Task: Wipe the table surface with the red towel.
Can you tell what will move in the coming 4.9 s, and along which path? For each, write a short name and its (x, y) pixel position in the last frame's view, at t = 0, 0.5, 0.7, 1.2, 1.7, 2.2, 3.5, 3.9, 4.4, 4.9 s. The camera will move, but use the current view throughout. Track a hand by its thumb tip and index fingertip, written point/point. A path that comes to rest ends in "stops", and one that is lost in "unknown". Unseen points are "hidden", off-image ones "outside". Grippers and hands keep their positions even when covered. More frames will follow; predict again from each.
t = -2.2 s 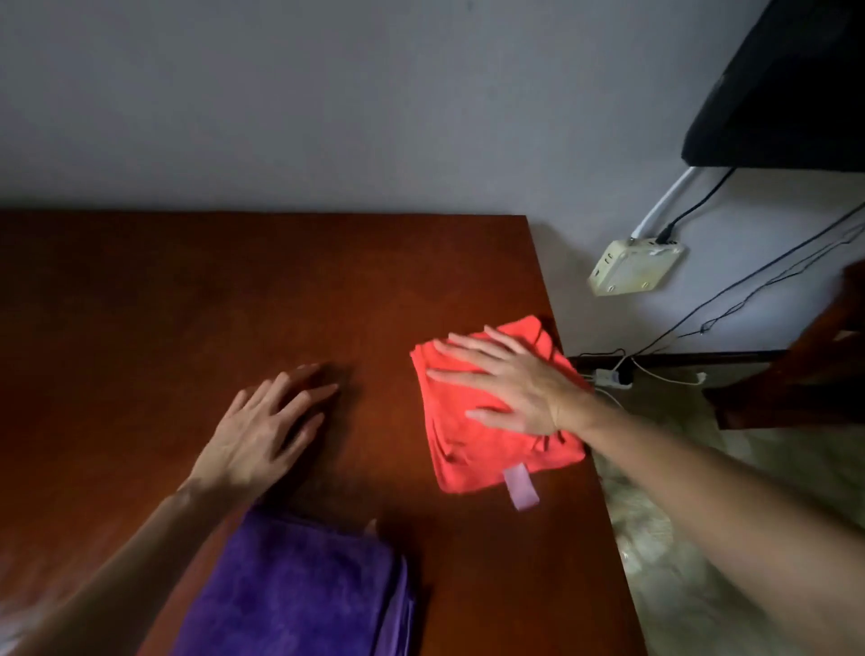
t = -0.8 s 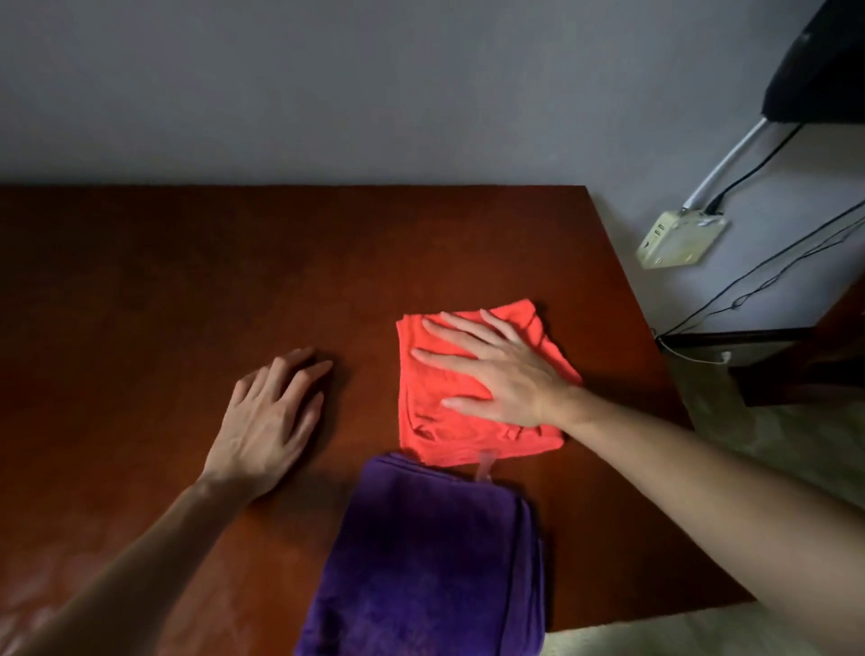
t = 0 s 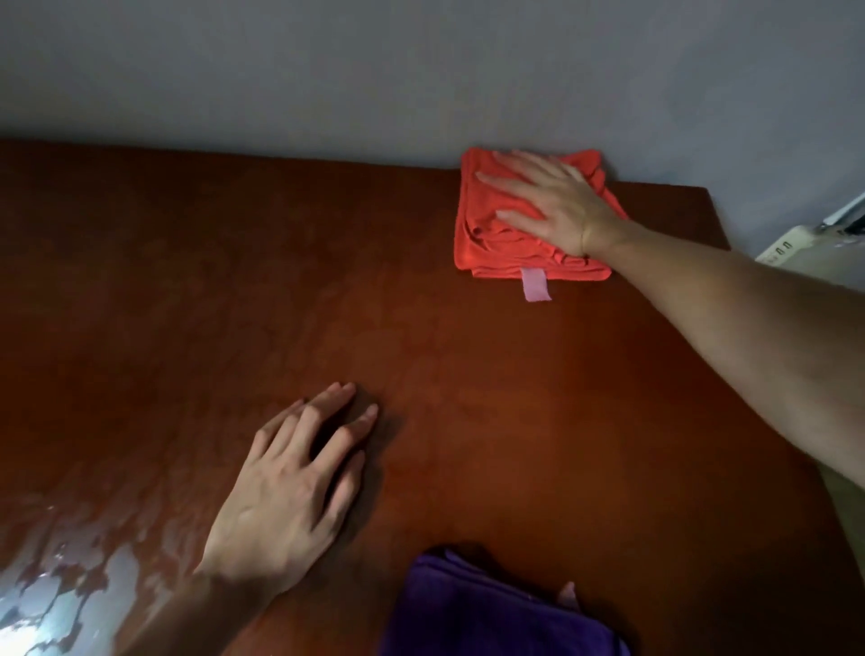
red towel: (534, 216) (441, 370) (396, 436) (385, 296) (390, 215) (239, 571) (278, 202) (153, 437) outside (106, 305)
left hand: (361, 457)/(375, 413) (296, 461)/(291, 442) (183, 488)/(190, 445) (166, 475)/(194, 417) (165, 482)/(193, 425) (107, 474)/(131, 433) (36, 485)/(81, 422) outside outside outside
right hand: (497, 214)/(482, 176) (373, 372)/(394, 298) (333, 452)/(340, 364) (351, 306)/(319, 269) (335, 209)/(348, 169) (145, 585)/(199, 463) (218, 199)/(240, 155) (50, 457)/(130, 359) outside (61, 307)/(47, 261)

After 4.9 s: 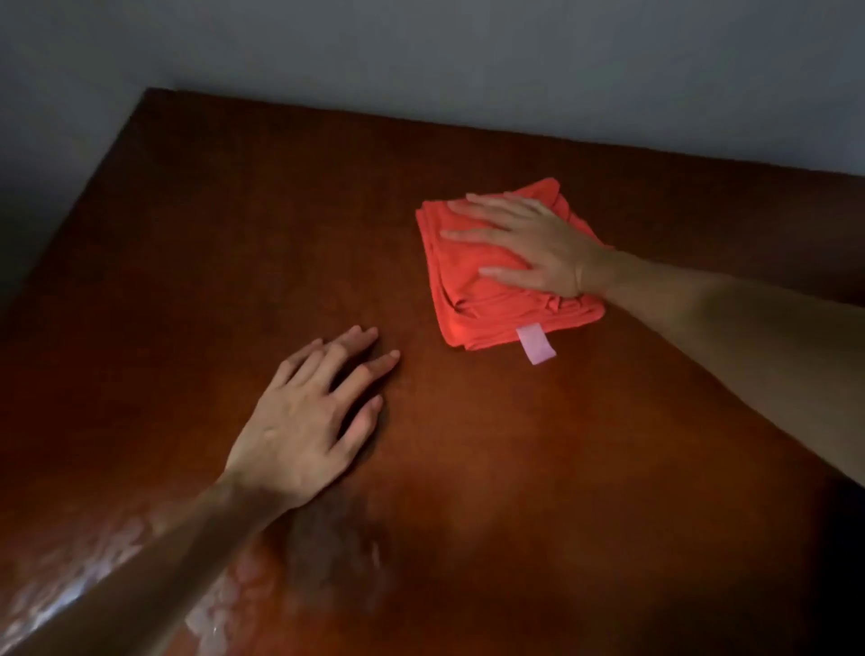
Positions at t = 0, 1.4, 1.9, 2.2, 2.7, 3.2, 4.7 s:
red towel: (508, 265) (378, 547) (393, 222) (393, 170) (353, 328) (230, 537) (107, 484)
left hand: (375, 399)/(393, 356) (241, 409)/(262, 361) (226, 386)/(243, 345) (227, 386)/(247, 349) (201, 386)/(206, 361) (65, 422)/(101, 369) outside
right hand: (476, 264)/(449, 225) (330, 566)/(305, 480) (356, 224)/(339, 187) (355, 164)/(349, 132) (279, 333)/(328, 268) (179, 553)/(165, 462) (11, 502)/(84, 396)

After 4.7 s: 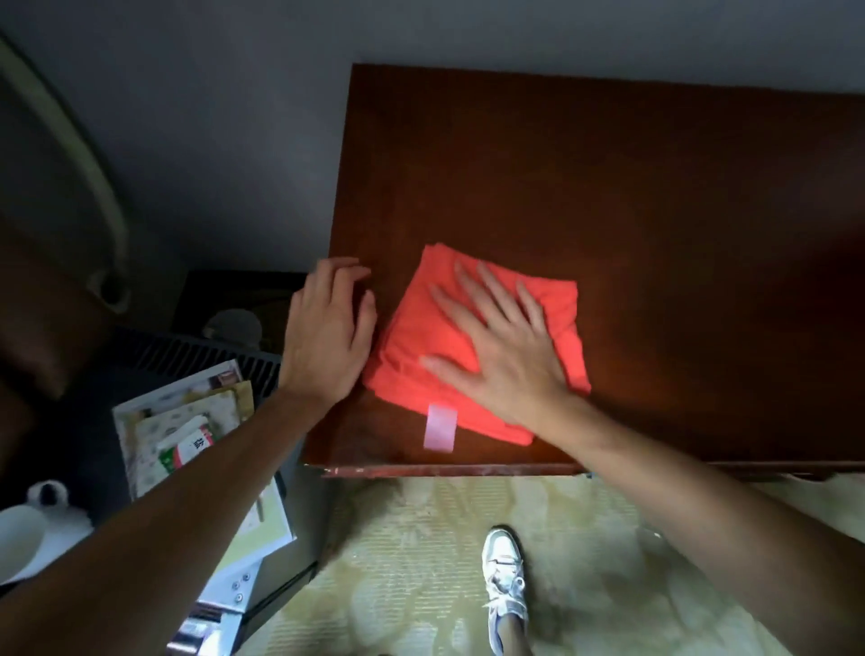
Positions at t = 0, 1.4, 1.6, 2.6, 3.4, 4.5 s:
red towel: (480, 344) (404, 113) (399, 187) (384, 418) (402, 352) (413, 109)
left hand: (367, 297)/(364, 281) (372, 321)/(369, 292) (336, 312)/(324, 290) (359, 363)/(346, 341) (294, 410)/(314, 380) (406, 270)/(392, 247)
right hand: (425, 357)/(438, 289) (361, 112)/(373, 82) (353, 182)/(367, 150) (398, 369)/(424, 339) (383, 364)/(393, 336) (384, 114)/(368, 93)

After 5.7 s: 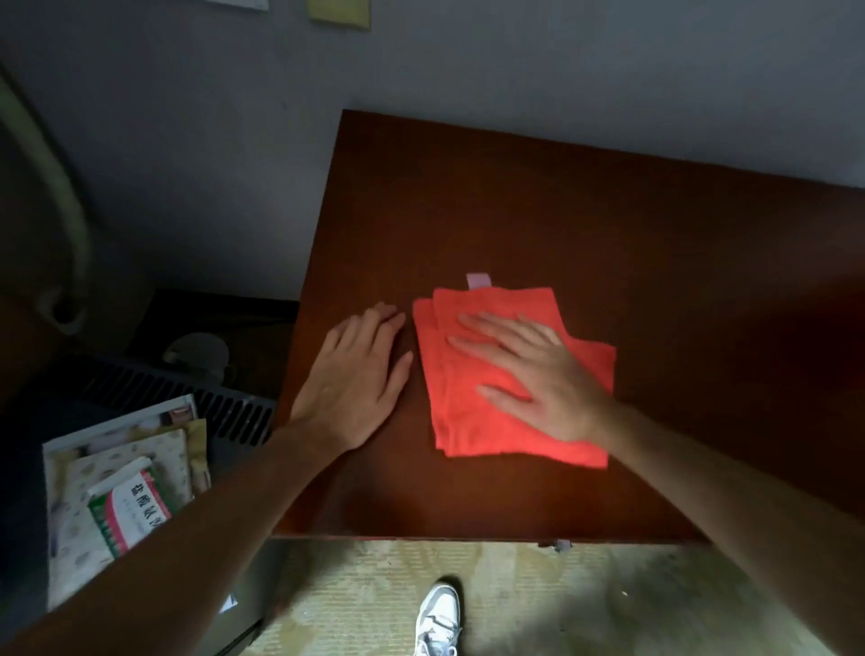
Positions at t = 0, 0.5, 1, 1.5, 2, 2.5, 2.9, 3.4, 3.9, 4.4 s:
red towel: (508, 375) (497, 162) (561, 267) (612, 477) (590, 214) (619, 201) (695, 437) (702, 370) (671, 195) (741, 307)
left hand: (408, 354)/(397, 321) (419, 366)/(416, 325) (418, 369)/(408, 332) (503, 383)/(491, 367) (538, 390)/(514, 345) (545, 392)/(524, 343) (546, 395)/(519, 348) (632, 367)/(603, 341) (648, 383)/(634, 349) (660, 391)/(642, 352)
right hand: (479, 387)/(456, 337) (470, 160)/(459, 138) (522, 251)/(534, 218) (572, 509)/(548, 431) (569, 219)/(549, 193) (590, 185)/(597, 161) (653, 420)/(649, 367) (678, 381)/(650, 338) (652, 190)/(630, 168) (721, 282)/(718, 255)

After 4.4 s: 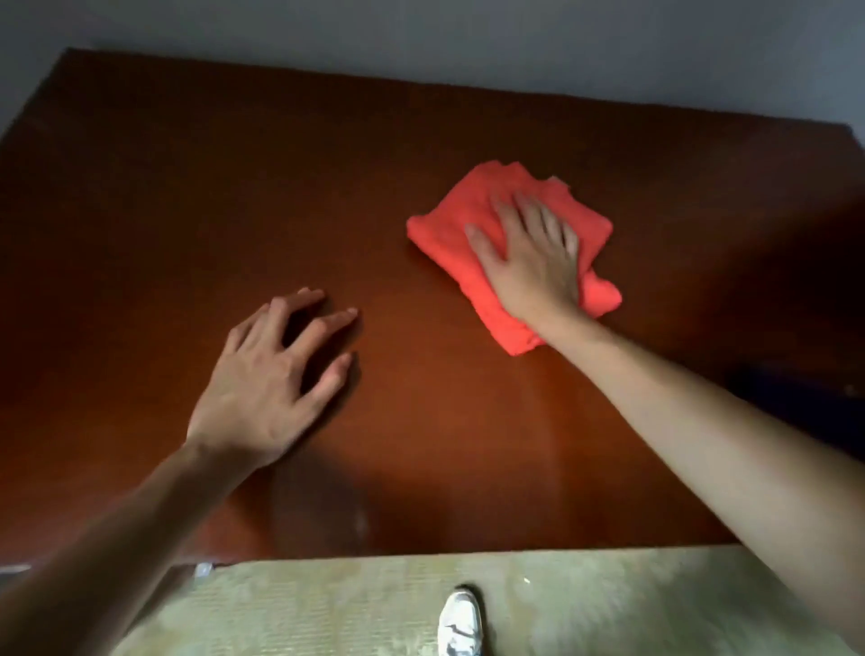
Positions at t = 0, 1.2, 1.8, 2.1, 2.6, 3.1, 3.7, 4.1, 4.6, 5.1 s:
red towel: (518, 252) (583, 127) (674, 218) (722, 266) (713, 207) (737, 143) outside (857, 264) (817, 149) outside
left hand: (345, 358)/(352, 311) (494, 340)/(484, 300) (498, 345)/(487, 300) (501, 344)/(485, 301) (719, 280)/(677, 247) (726, 277)/(681, 245) (797, 289)/(754, 266) (796, 289)/(756, 250) (788, 295)/(758, 253) (809, 296)/(757, 256)
right hand: (473, 220)/(497, 190) (562, 118)/(545, 101) (648, 193)/(652, 170) (697, 261)/(680, 223) (700, 203)/(668, 180) (728, 127)/(704, 110) outside/(849, 273) (843, 258)/(812, 231) (806, 133)/(785, 116) outside

